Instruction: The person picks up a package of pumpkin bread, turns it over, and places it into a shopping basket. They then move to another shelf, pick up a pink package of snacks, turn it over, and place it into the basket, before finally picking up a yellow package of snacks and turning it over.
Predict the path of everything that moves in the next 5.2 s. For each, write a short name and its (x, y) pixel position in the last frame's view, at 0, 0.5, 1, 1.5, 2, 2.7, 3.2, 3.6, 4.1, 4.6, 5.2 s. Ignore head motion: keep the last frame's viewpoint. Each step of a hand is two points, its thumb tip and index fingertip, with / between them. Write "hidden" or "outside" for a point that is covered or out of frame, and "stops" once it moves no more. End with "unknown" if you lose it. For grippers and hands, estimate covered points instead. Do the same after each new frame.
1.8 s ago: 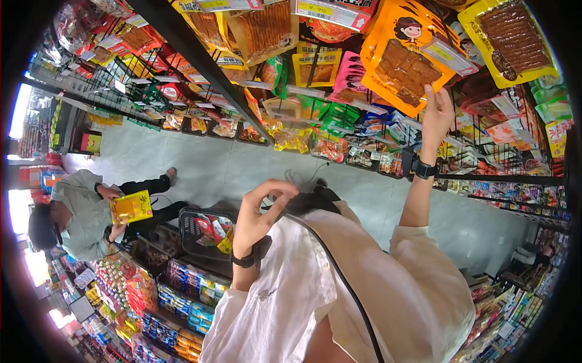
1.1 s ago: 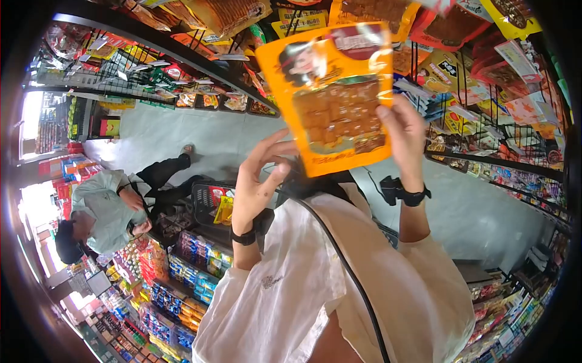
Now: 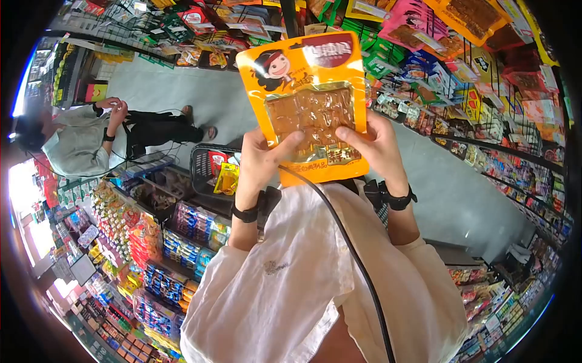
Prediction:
orange snack pouch with cartoon girl: (307, 107) (294, 103) (283, 108) (308, 97) (322, 81) (290, 108) (318, 97) (320, 110) (320, 97) (325, 88) (359, 59)
left hand: (299, 134)/(300, 129) (278, 141)/(273, 132) (265, 149)/(270, 130) (293, 130)/(296, 116) (286, 106)/(261, 77) (276, 122)/(280, 110) (304, 168)/(287, 115) (306, 179)/(293, 125) (293, 137)/(288, 117) (302, 123)/(299, 105) (373, 107)/(364, 75)
right hand: (337, 132)/(337, 116) (308, 132)/(318, 120) (301, 141)/(299, 122) (335, 124)/(327, 105) (348, 97)/(347, 87) (321, 111)/(332, 78) (346, 107)/(352, 88) (347, 117)/(351, 99) (347, 111)/(353, 91) (349, 108)/(359, 78) (383, 101)/(391, 73)

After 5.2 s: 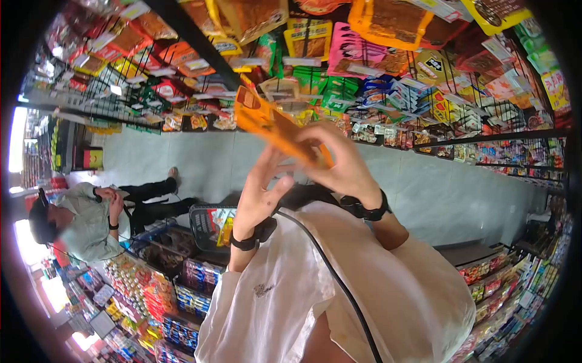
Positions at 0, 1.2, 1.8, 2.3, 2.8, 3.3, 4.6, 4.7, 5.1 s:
orange snack pouch with cartoon girl: (280, 129) (394, 37) (384, 11) stops
left hand: (291, 173)/(285, 143) (391, 6)/(388, 3) outside (347, 49)/(340, 28) (283, 146)/(278, 134) (211, 176)/(218, 168) (209, 149)/(215, 144) (218, 146)/(224, 141) (252, 136)/(257, 130)
right hand: (300, 165)/(303, 138) (433, 21)/(428, 16) outside (426, 24)/(427, 17) (383, 64)/(386, 54) (276, 63)/(275, 54) outside outside (490, 334)/(477, 297)

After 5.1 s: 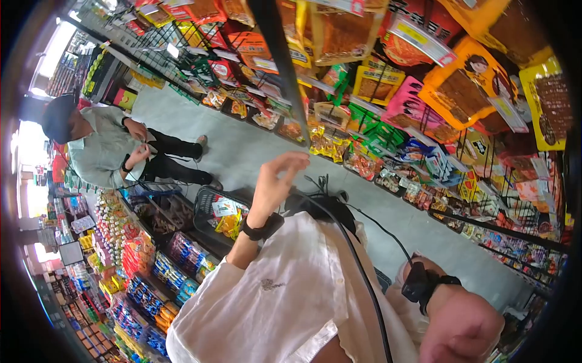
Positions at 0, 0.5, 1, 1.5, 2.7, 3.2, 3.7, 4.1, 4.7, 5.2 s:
red and white snack pouch: (520, 156) (520, 156) (520, 156) (520, 156) (518, 148) (515, 152) (508, 209) (519, 233) (511, 239) (465, 227)
left hand: (298, 163)/(305, 159) (338, 165)/(343, 161) (358, 182)/(362, 178) (324, 224)/(328, 219) (422, 247)/(418, 236) (436, 236)/(433, 227) (440, 224)/(436, 217) (432, 221)/(432, 215) (447, 242)/(447, 229) (453, 263)/(468, 242)
right hand: outside (493, 239)/(480, 237) (460, 241)/(452, 246) (421, 260)/(418, 267) (523, 176)/(529, 171) (525, 177)/(527, 171) (516, 232)/(520, 219) (519, 274)/(531, 259) (516, 281)/(533, 258) (482, 239)/(484, 222)

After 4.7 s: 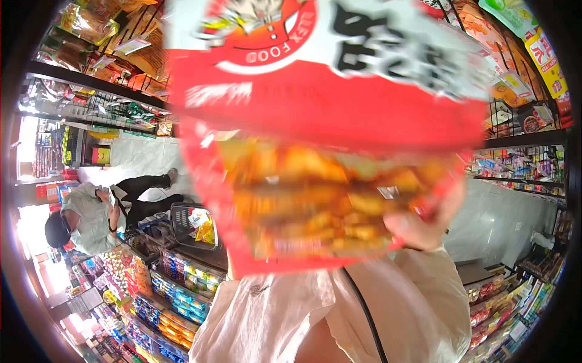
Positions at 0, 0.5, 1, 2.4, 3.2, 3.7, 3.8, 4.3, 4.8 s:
red and white snack pouch: (327, 132) (316, 153) (335, 146) (309, 188) (317, 200) (263, 196) (245, 197) (181, 195) (168, 214)
left hand: (267, 176)/(268, 162) (296, 203)/(291, 168) (286, 197)/(300, 169) (282, 187)/(273, 173) (288, 199)/(274, 180) (240, 196)/(226, 164) (228, 191)/(212, 162) (187, 195)/(184, 184) (179, 209)/(180, 198)
right hand: (387, 217)/(419, 146) (343, 158)/(342, 133) (356, 156)/(366, 115) (338, 174)/(327, 151) (343, 169)/(344, 154) (295, 176)/(290, 158) (282, 179)/(277, 161) (228, 188)/(221, 174) (196, 204)/(187, 191)

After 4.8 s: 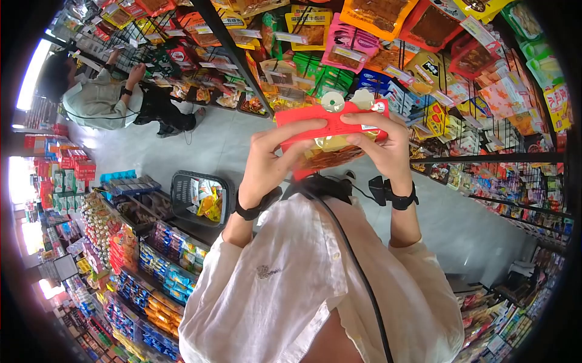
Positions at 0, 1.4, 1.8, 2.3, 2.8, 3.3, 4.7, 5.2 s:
red and white snack pouch: (331, 136) (413, 118) (430, 111) (460, 115) (482, 92) (482, 89) (486, 88) (475, 51)
left hand: (310, 143)/(318, 129) (402, 131)/(395, 106) (453, 154)/(443, 111) (474, 111)/(468, 108) (499, 86)/(494, 72) (495, 76)/(493, 66) (493, 74)/(489, 63) (469, 82)/(468, 68)
right hand: (346, 138)/(345, 120) (454, 124)/(469, 101) (455, 137)/(458, 113) (494, 119)/(503, 106) (511, 97)/(513, 91) (511, 89)/(514, 82) (510, 78)/(512, 76) (505, 55)/(506, 53)

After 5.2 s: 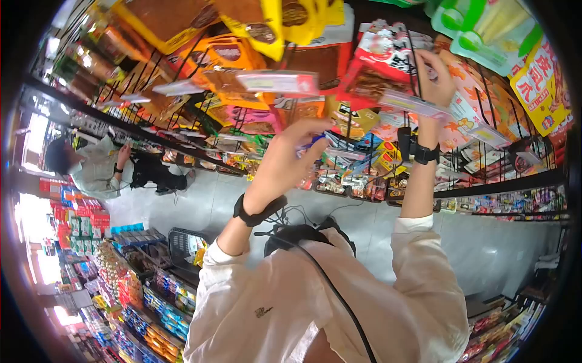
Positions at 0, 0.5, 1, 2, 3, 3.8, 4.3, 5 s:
red and white snack pouch: (380, 71) (388, 87) stops
pink snack pouch: (250, 118) (250, 118) (250, 118) (241, 128) (148, 213) (190, 238) (214, 235) (211, 230)
left hand: (322, 144)/(323, 123) (198, 226)/(205, 221) (156, 219)/(160, 215) (145, 185)/(151, 184) (151, 222)/(150, 208) (191, 236)/(194, 228) (207, 241)/(205, 226) (204, 237)/(202, 222)
right hand: (414, 55)/(417, 52) (341, 149)/(344, 144) (235, 164)/(239, 156) (244, 144)/(251, 140) (157, 217)/(161, 203) (212, 248)/(212, 225) (240, 245)/(248, 221) (237, 241)/(241, 225)

